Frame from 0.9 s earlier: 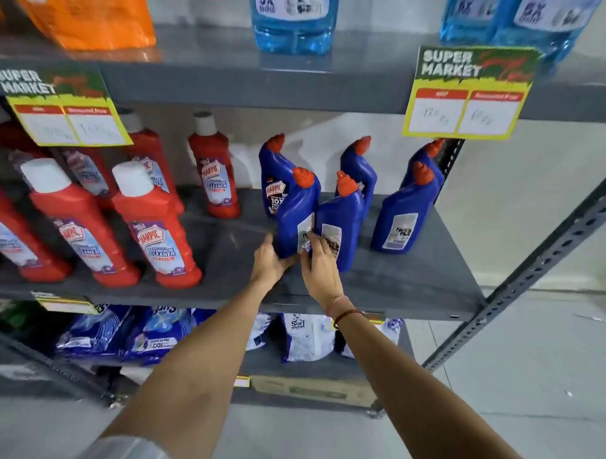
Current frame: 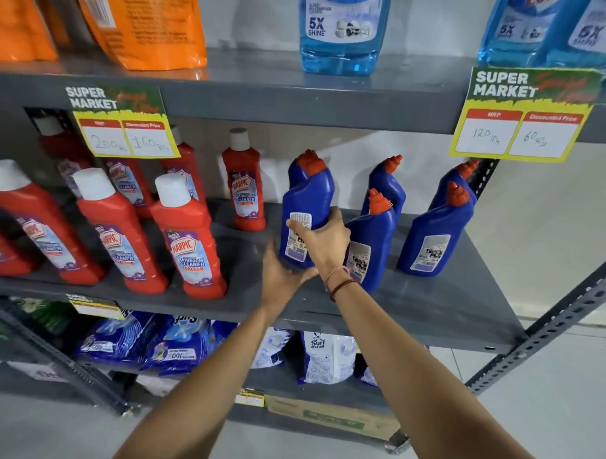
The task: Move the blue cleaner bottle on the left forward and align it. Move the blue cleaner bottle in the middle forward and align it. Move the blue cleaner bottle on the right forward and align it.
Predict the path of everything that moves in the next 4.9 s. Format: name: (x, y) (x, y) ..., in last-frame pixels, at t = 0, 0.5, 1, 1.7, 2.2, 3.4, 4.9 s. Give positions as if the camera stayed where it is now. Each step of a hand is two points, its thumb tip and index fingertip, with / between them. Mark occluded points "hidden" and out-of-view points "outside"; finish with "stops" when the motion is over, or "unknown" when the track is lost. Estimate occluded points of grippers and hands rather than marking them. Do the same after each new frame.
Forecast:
blue Harpic cleaner bottle: (305, 216) (302, 222) (298, 229) stops
blue Harpic cleaner bottle: (367, 246) (367, 246) (367, 246) (368, 241) (378, 219) (387, 239) (387, 239)
blue Harpic cleaner bottle: (436, 235) (436, 235) (436, 235) (436, 235) (436, 235) (436, 233) (469, 245)
left hand: (313, 266)/(285, 234) (304, 275)/(308, 257) (300, 268)/(297, 246) (352, 279)/(333, 254) (387, 274)/(384, 251) (423, 292)/(417, 269) (449, 285)/(438, 270)
right hand: (289, 219)/(316, 211) (294, 223)/(305, 208) (282, 237)/(312, 220) (353, 245)/(379, 228) (359, 224)/(389, 203) (428, 238)/(452, 221) (465, 270)/(480, 261)

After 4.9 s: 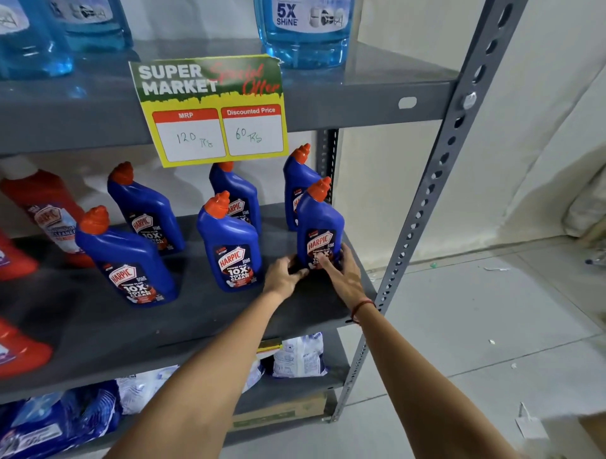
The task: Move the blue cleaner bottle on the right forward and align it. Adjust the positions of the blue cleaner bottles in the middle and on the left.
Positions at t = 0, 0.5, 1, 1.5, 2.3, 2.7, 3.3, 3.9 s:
blue Harpic cleaner bottle: (230, 246) (230, 246) (230, 246) (230, 246) (241, 266) (243, 274) stops
blue Harpic cleaner bottle: (319, 229) (326, 252) (330, 260) stops
left hand: (310, 272)/(301, 258) (312, 300)/(305, 286) (313, 310)/(308, 295) (270, 309)/(268, 293) (230, 310)/(225, 296) (232, 321)/(225, 299) (167, 316)/(164, 301) (130, 302)/(131, 288)
right hand: (318, 254)/(334, 240) (336, 282)/(345, 268) (337, 293)/(347, 280) (305, 322)/(310, 308) (250, 304)/(264, 282) (252, 312)/(263, 290) (208, 337)/(210, 326) (141, 298)/(165, 269)

